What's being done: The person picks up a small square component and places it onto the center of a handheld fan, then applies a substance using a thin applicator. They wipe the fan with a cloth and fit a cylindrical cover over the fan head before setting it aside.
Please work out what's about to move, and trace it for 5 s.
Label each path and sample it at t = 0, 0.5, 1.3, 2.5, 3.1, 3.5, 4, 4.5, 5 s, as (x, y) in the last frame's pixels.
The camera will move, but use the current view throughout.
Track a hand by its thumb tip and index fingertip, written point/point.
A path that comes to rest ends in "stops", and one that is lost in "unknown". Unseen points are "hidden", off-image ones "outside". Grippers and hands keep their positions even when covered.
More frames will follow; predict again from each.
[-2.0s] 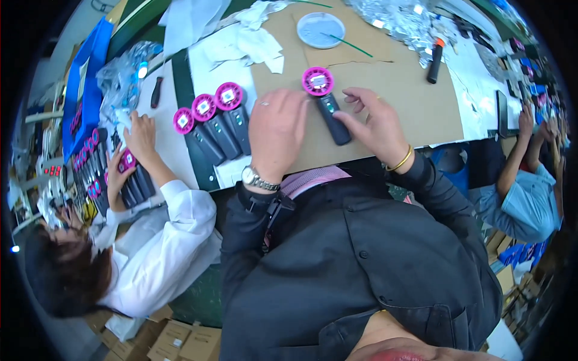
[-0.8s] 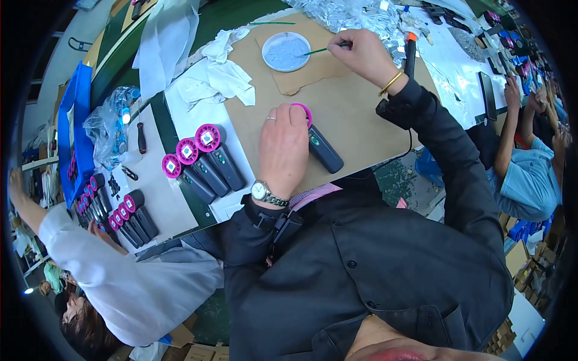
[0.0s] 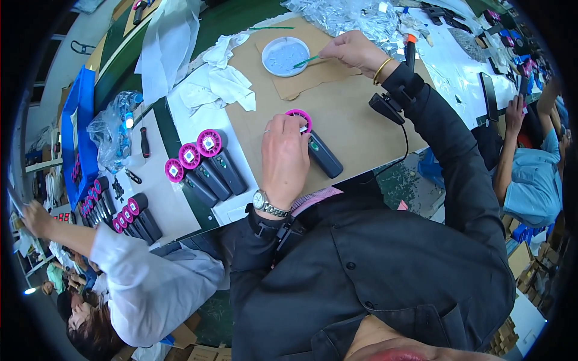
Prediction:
thin green applicator stick: (309, 60) (309, 56) (313, 34) (314, 127) (323, 131) (325, 133) (326, 88) (310, 75) (310, 75)
left hand: (306, 133)/(302, 122) (305, 136)/(308, 126) (300, 147)/(305, 128) (299, 144)/(301, 132) (297, 140)/(295, 132) (295, 137)/(293, 131) (300, 140)/(293, 134) (288, 140)/(281, 136) (284, 139)/(278, 136)
right hand: (318, 53)/(323, 57) (321, 50)/(325, 56) (342, 34)/(340, 41) (351, 141)/(333, 132) (353, 137)/(344, 131) (358, 146)/(346, 140) (344, 97)/(340, 87) (354, 64)/(355, 60) (388, 51)/(395, 47)

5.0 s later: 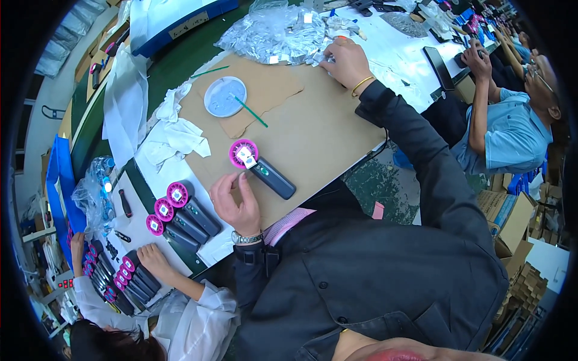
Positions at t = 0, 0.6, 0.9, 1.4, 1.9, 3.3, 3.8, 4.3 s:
small square metal plate: (326, 60) (313, 78) (305, 98) (278, 124) (243, 146) (243, 149) hidden hidden
left hand: (242, 175)/(235, 174) (243, 176)/(234, 174) (248, 175)/(232, 171) (265, 161)/(220, 145) (262, 160)/(219, 144) (262, 160)/(229, 144) (258, 167)/(227, 144) (259, 166)/(226, 145)
right hand: (323, 60)/(330, 53) (322, 73)/(309, 72) (305, 91)/(296, 97) (278, 120)/(268, 119) (245, 144)/(241, 139) (242, 150)/(242, 132) (260, 162)/(254, 149) (256, 155)/(244, 149)

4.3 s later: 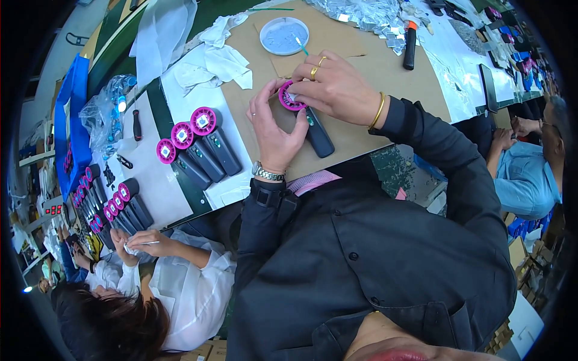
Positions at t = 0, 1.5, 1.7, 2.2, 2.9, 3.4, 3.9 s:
black handheld fan with pink head: (308, 119) (332, 150) (337, 153) (317, 143) (307, 143) (302, 136) (307, 134)
left hand: (301, 114)/(275, 81) (351, 170)/(320, 107) (356, 175)/(329, 113) (313, 126)/(297, 99) (296, 120)/(295, 100) (291, 113)/(271, 98) (311, 122)/(286, 93)
right hand: (305, 100)/(294, 90) (329, 166)/(337, 91) (331, 172)/(344, 100) (310, 124)/(314, 91) (331, 99)/(318, 93) (316, 69)/(325, 62) (315, 62)/(324, 61)

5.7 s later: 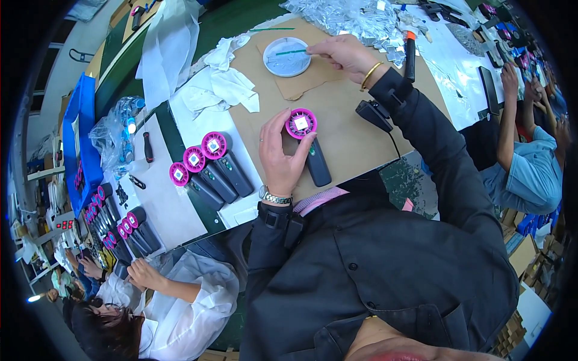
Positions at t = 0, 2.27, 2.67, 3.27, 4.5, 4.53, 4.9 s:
black handheld fan with pink head: hidden hidden (311, 146) (261, 164) stops
thin green applicator stick: (294, 51) (324, 130) (330, 127) (311, 57) (313, 67) stops
right hand: (307, 50)/(310, 54) (363, 147)/(346, 137) (354, 138)/(348, 128) (332, 67)/(327, 58) (334, 135)/(328, 128) stops

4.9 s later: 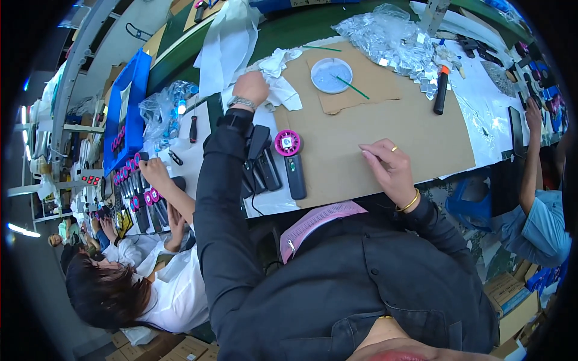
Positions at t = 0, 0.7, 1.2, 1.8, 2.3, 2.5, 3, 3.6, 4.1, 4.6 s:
white wiping cloth: (278, 91) (340, 179) (377, 189) (372, 183) (367, 177) (361, 175) (315, 154) (297, 76) stops
white wiping cloth: hidden (255, 97) (255, 97) (255, 97) (255, 97) (255, 97) (255, 97) (257, 89) (250, 81) (355, 150)
left hand: (267, 83)/(256, 82) (339, 177)/(335, 175) (367, 197)/(373, 184) (358, 198)/(359, 189) (359, 181)/(362, 172) (352, 177)/(352, 170) (303, 152)/(307, 146) (252, 56)/(256, 64) (253, 84)/(247, 86) (323, 168)/(317, 157)
right hand: (366, 153)/(361, 146) (358, 185)/(337, 190) (384, 182)/(370, 175) (363, 192)/(350, 189) (367, 173)/(362, 165) (361, 172)/(359, 166) (366, 166)/(362, 165) (373, 162)/(370, 160) (376, 162)/(373, 152) (360, 175)/(351, 155)

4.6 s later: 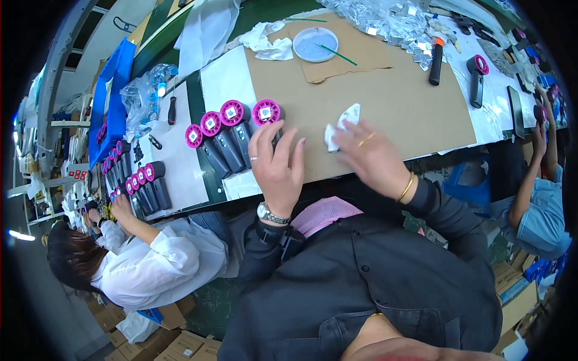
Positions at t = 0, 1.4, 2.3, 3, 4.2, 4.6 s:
white wiping cloth: (342, 126) (314, 145) (330, 138) hidden hidden hidden
black handheld fan with pink head: (477, 80) (477, 80) (477, 80) (480, 80) (351, 127) (349, 135)
left hand: (304, 143)/(298, 131) (305, 152)/(306, 138) (324, 113)/(324, 107) (307, 128)/(302, 134) (341, 116)/(334, 105) (342, 128)/(346, 116)
right hand: (348, 151)/(336, 129) (323, 185)/(313, 165) (357, 133)/(351, 136) (469, 80)/(484, 77) (348, 155)/(357, 119) (368, 93)/(372, 69)

